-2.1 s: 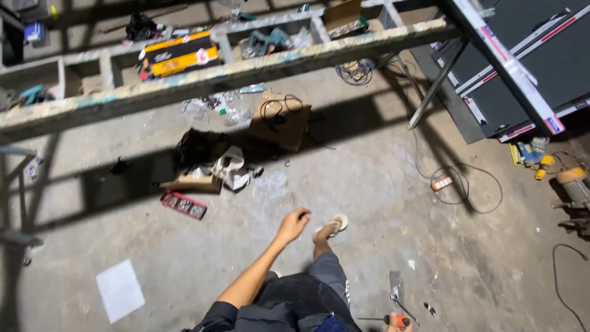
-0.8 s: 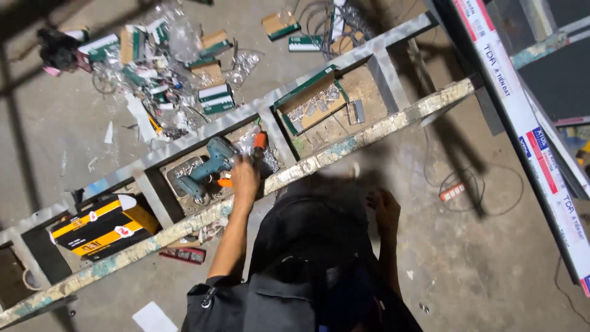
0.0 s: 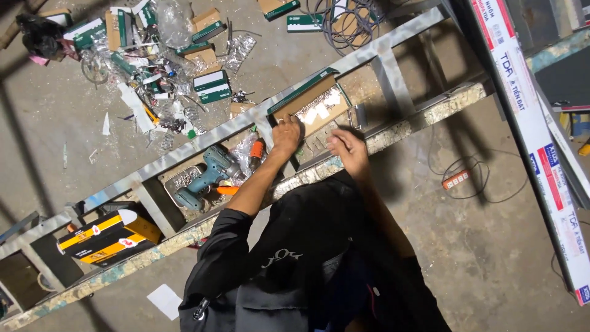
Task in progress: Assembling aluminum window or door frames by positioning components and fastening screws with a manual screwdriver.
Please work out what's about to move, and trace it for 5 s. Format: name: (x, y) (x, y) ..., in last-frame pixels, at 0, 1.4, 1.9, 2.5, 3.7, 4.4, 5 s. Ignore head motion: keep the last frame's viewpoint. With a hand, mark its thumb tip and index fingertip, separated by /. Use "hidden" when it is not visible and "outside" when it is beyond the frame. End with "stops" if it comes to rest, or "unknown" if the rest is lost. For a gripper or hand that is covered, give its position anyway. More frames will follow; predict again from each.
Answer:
bunch of small metal plates: hidden (341, 137) (343, 136) (352, 132) (351, 134) (370, 159) (390, 193)
small flat metal plate: hidden hidden hidden hidden hidden (343, 127) (380, 173)
left hand: (296, 131)/(294, 124) (310, 116)/(309, 119) (324, 125)/(317, 130) (328, 119)/(319, 121) (335, 104)/(334, 105) (336, 129)/(339, 123) (379, 181)/(384, 162)
right hand: (333, 139)/(332, 131) (351, 120)/(338, 121) (354, 122)/(345, 122) (356, 127)/(357, 116) (359, 120)/(352, 119) (376, 142)/(365, 140) (389, 180)/(388, 168)

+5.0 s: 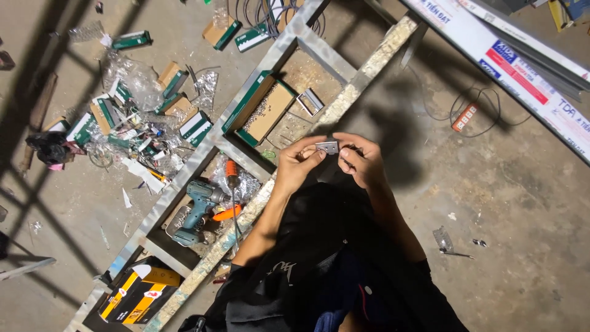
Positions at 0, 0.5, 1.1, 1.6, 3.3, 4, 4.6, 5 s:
bunch of small metal plates: (348, 161) hidden hidden hidden (527, 182) (560, 200) outside outside
small flat metal plate: (327, 147) (476, 188) (589, 208) outside hidden hidden hidden hidden
left hand: (326, 154)/(323, 135) (479, 195)/(481, 191) (537, 208)/(533, 195) (417, 184)/(411, 178) (365, 240)/(365, 237) (408, 201)/(405, 199) (409, 187)/(405, 185) (427, 197)/(420, 196)
right hand: (341, 149)/(337, 138) (475, 189)/(476, 185) outside outside (532, 174)/(538, 171) (574, 189)/(570, 187) outside outside

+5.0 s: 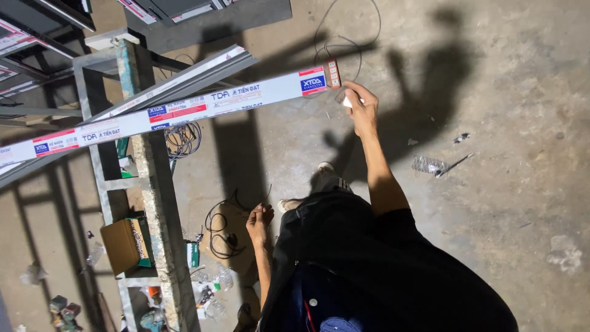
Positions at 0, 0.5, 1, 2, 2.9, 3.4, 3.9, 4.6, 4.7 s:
bunch of small metal plates: (348, 101) (335, 105) (337, 95) (343, 100) (293, 113) (245, 174) (221, 190) (274, 171) (286, 157)
left hand: (259, 205)/(264, 205) (263, 199)/(264, 199) (270, 195)/(271, 196) (268, 199)/(269, 199) (251, 215)/(253, 214) (233, 231)/(235, 229) (216, 216)/(219, 211) (266, 176)/(264, 171) (271, 172)/(268, 166)
right hand: (347, 90)/(345, 84) (337, 96)/(339, 91) (332, 96)/(331, 88) (333, 97)/(337, 81) (285, 114)/(297, 105) (241, 173)/(242, 163) (221, 195)/(214, 184) (282, 169)/(278, 167) (298, 151)/(296, 150)

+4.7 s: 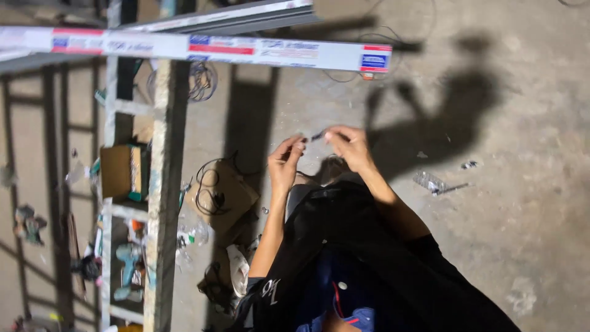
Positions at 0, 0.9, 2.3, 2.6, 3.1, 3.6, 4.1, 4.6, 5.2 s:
bunch of small metal plates: (318, 136) (395, 74) (356, 92) (328, 89) (220, 143) (298, 133) (314, 138) (321, 145) (381, 94)
left hand: (302, 146)/(299, 138) (275, 163)/(276, 159) (267, 167)/(268, 165) (227, 177)/(230, 175) (203, 186)/(206, 184) (253, 156)/(256, 153) (304, 136)/(307, 133) (319, 137)/(317, 141) (317, 125)/(316, 120)
right hand: (332, 133)/(330, 132) (402, 75)/(398, 71) (347, 87)/(377, 76) (319, 80)/(345, 74) (214, 134)/(213, 131) (298, 133)/(298, 131) (320, 137)/(318, 135) (327, 139)/(324, 138) (384, 96)/(383, 94)

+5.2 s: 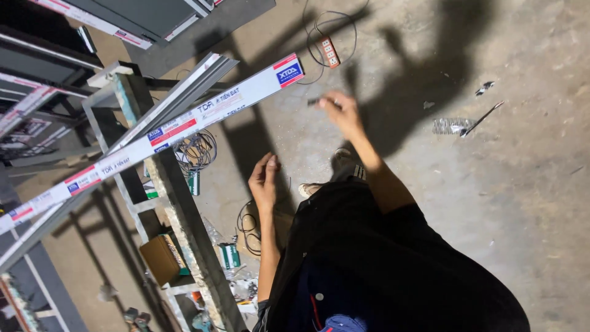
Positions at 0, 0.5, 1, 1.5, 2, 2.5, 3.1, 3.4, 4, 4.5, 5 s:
bunch of small metal plates: (315, 101) (311, 75) (302, 106) (294, 100) (204, 157) (230, 198) (268, 178) (261, 173) (275, 156) (317, 61) (312, 60)
left hand: (272, 161)/(271, 155) (261, 179)/(263, 175) (263, 179)/(266, 176) (246, 202)/(252, 201) (223, 245)/(227, 243) (227, 239)/(229, 235) (248, 189)/(249, 185) (256, 176)/(258, 172) (277, 161)/(280, 161) (272, 174)/(276, 171) (270, 179)/(275, 180)
right hand: (319, 103)/(318, 101) (315, 70)/(313, 69) (294, 101)/(305, 76) (281, 97)/(304, 77) (199, 159)/(193, 139) (226, 198)/(221, 193) (259, 174)/(261, 177) (266, 164)/(261, 169) (283, 155)/(281, 152) (324, 62)/(321, 60) (318, 56)/(313, 55)

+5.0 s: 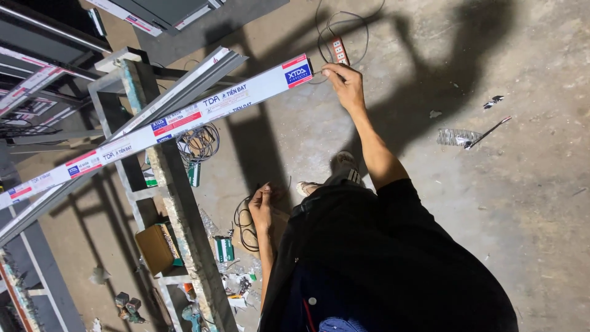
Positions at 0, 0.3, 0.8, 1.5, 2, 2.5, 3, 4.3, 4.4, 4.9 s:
bunch of small metal plates: (319, 73) (319, 71) hidden hidden hidden (228, 192) (265, 165) (284, 145) (287, 143) (328, 95)
left hand: (268, 185)/(273, 186) (269, 185)/(273, 185) (270, 184)/(274, 183) (257, 202)/(262, 204) (238, 234)/(240, 230) (222, 243)/(224, 238) (229, 218)/(233, 215) (279, 178)/(284, 175) (279, 179)/(285, 177) (278, 183)/(283, 181)
right hand: (326, 70)/(320, 68) (327, 70)/(322, 68) (314, 81)/(311, 70) (290, 100)/(292, 87) (203, 179)/(195, 174) (217, 191)/(213, 186) (257, 160)/(260, 155) (289, 147)/(283, 145) (292, 145)/(285, 138) (331, 96)/(332, 93)

